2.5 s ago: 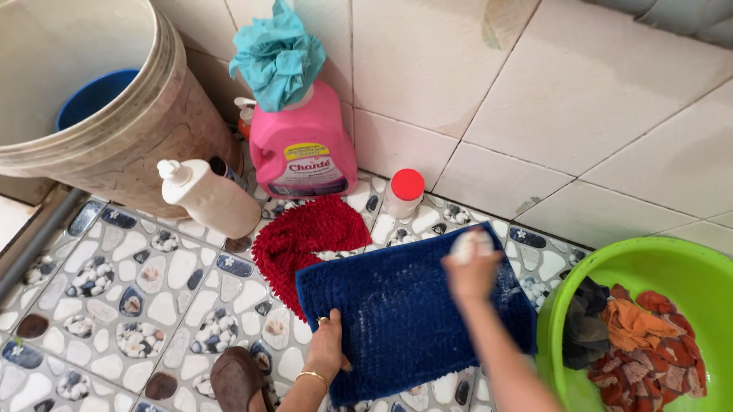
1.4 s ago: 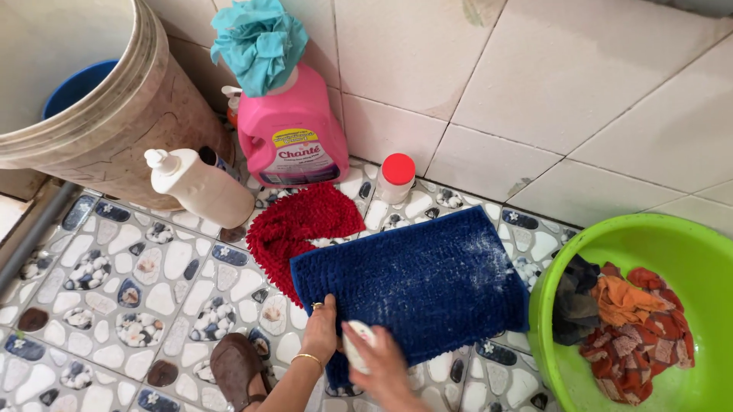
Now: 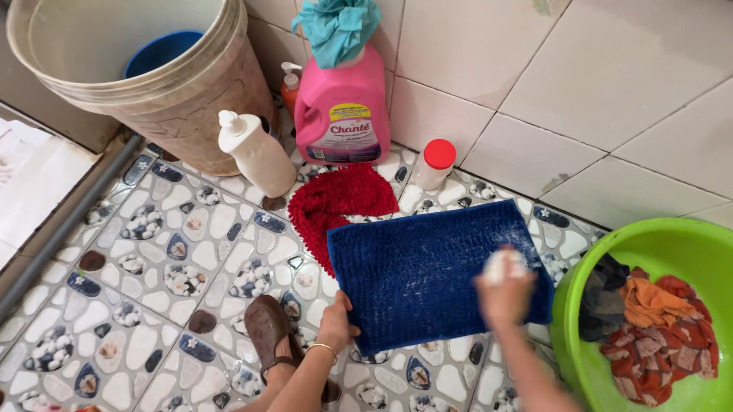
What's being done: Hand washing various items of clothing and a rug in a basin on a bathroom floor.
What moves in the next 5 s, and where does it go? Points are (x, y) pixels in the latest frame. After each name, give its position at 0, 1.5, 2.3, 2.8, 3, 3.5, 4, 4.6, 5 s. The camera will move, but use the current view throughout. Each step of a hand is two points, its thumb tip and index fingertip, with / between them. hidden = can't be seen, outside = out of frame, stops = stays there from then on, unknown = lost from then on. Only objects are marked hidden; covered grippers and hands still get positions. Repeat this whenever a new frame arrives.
white oval scrub brush: (504, 267) (481, 287) (486, 305) stops
red and pink checked cloth: (660, 343) (660, 343) (665, 383) outside outside outside (695, 408) outside (732, 318)
left hand: (352, 332)/(346, 308) (356, 326)/(349, 304) (614, 342)/(597, 337) outside outside outside (655, 318)/(636, 313) (620, 263)/(630, 275) (643, 214)/(682, 237)
right hand: (476, 279)/(505, 250) (475, 287)/(498, 255) (695, 350)/(679, 353) outside outside outside (695, 410)/(722, 404) outside outside

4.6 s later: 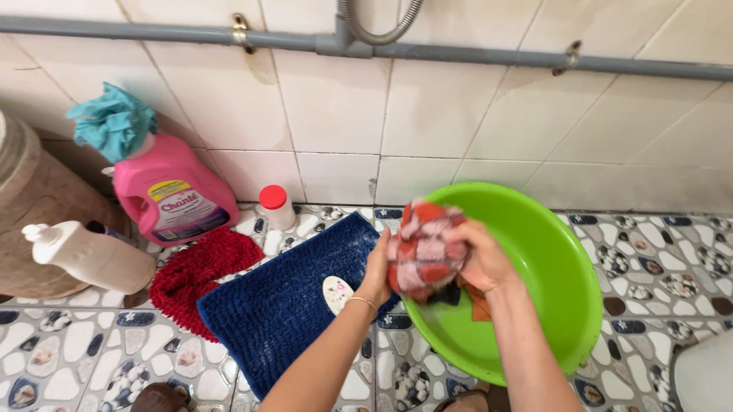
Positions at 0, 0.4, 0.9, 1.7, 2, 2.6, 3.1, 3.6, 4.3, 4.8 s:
red and pink checked cloth: (426, 250) (383, 232) (326, 223) (308, 206) (319, 234) (382, 225) (504, 232) (508, 247) (506, 254) (506, 254)
left hand: (388, 229)/(408, 234) (358, 194)/(378, 200) (287, 202)/(307, 181) (296, 204)/(287, 208) (304, 230)/(300, 214) (360, 233)/(335, 197) (454, 238)/(443, 197) (415, 247)/(405, 216) (285, 324)/(264, 291) (265, 359)/(241, 296)
right hand: (446, 233)/(424, 216) (393, 218)/(433, 197) (315, 215)/(345, 195) (331, 187)/(313, 199) (322, 204)/(303, 207) (416, 201)/(386, 199) (557, 250)/(541, 217) (512, 237)/(503, 234) (322, 311)/(328, 271) (323, 300)/(329, 271)

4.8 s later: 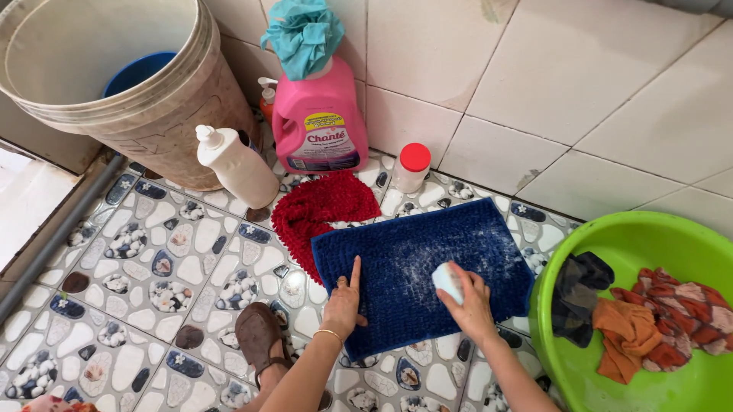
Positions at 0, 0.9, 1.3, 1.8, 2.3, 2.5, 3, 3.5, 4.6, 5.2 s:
white oval scrub brush: (448, 283) (467, 256) (449, 269) (483, 236) (491, 225) (375, 253) (380, 239) (447, 219) (386, 322) (480, 301)
left hand: (361, 329)/(354, 257) (362, 334)/(353, 257) (360, 337)/(353, 258) (360, 333)/(354, 256) (358, 333)/(353, 256) (360, 332)/(354, 257) (358, 334)/(353, 257) (359, 333)/(353, 255) (357, 330)/(356, 258) (357, 346)/(357, 285)
right hand: (439, 294)/(451, 264) (449, 283)/(471, 251) (428, 301)/(442, 269) (461, 258)/(486, 234) (466, 243)/(492, 216) (361, 283)/(368, 245) (373, 272)/(379, 233) (422, 242)/(456, 231) (376, 353)/(376, 314) (460, 313)/(482, 276)

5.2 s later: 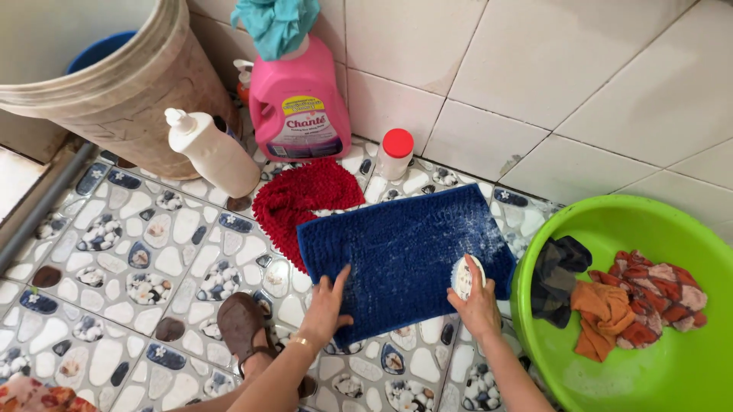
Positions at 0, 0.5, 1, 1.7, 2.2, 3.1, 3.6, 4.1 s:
white oval scrub brush: (467, 277) (426, 302) (371, 318) (357, 319) (345, 312) (424, 251) (426, 248) (421, 224)
red shaggy mat: (300, 198) (300, 198) (300, 198) (300, 198) (300, 198) (300, 198) (282, 185) (275, 191)
left hand: (347, 325)/(346, 265) (337, 334)/(336, 292) (338, 328)/(329, 330) (337, 328)/(329, 329) (329, 328)/(328, 329) (305, 246)/(295, 253) (231, 204)/(219, 194) (321, 285)/(303, 257)
right hand: (449, 290)/(471, 253) (409, 330)/(427, 286) (362, 349)/(372, 305) (361, 345)/(365, 296) (342, 345)/(338, 302) (408, 275)/(415, 235) (409, 265)/(423, 225) (405, 246)/(416, 211)

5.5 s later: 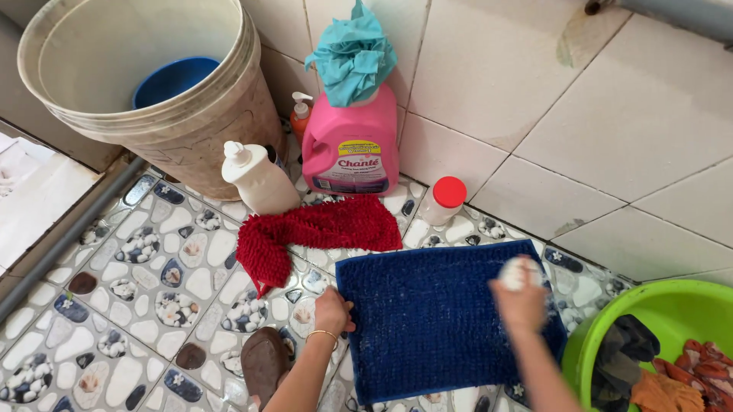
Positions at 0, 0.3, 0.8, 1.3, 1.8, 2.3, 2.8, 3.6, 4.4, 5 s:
white oval scrub brush: (520, 275) (375, 306) (391, 281) (504, 262) (503, 263) (478, 279) (416, 300) (523, 281) (379, 312) (391, 338)
right hand: (489, 285)/(522, 260) (372, 335)/(375, 289) (374, 310)/(391, 267) (473, 269)/(509, 245) (478, 281)/(502, 246) (455, 307)/(477, 273) (400, 335)/(430, 292) (487, 290)/(517, 271) (373, 335)/(407, 300) (383, 358)/(400, 320)

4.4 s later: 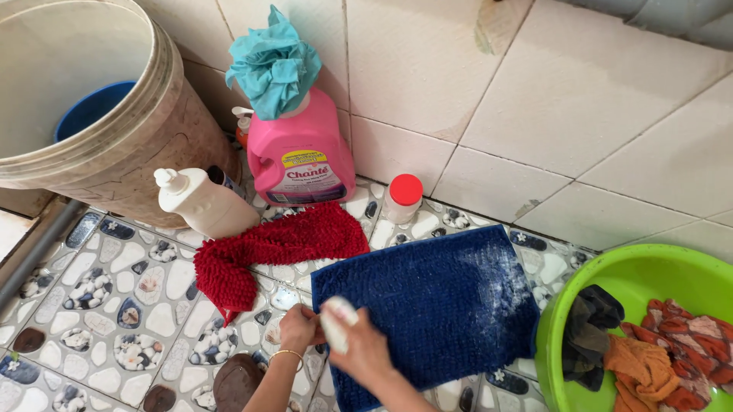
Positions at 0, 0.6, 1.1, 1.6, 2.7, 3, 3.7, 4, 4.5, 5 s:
white oval scrub brush: (338, 324) (352, 349) (491, 304) (496, 335) (496, 335) (496, 335) (496, 335) (496, 335) hidden hidden
red shaggy mat: (275, 243) (275, 243) (275, 243) (261, 268) (414, 240) (415, 256) (402, 299) (401, 298) (404, 303) (393, 310)
left hand: (316, 318)/(309, 317) (322, 317)/(313, 319) (316, 268)/(306, 258) (302, 241)/(304, 238) (262, 244)/(265, 239) (293, 322)/(295, 309) (358, 389)/(361, 361) (361, 389)/(368, 365) (367, 388)/(371, 365) (375, 301)/(371, 288)
right hand: (340, 346)/(371, 304) (353, 368)/(366, 327) (465, 313)/(496, 277) (396, 282)/(386, 291) (578, 194)/(578, 192) (552, 246)/(553, 243) (500, 299)/(533, 294) (507, 308)/(511, 306) (495, 301)/(518, 293) (410, 212)/(427, 192)

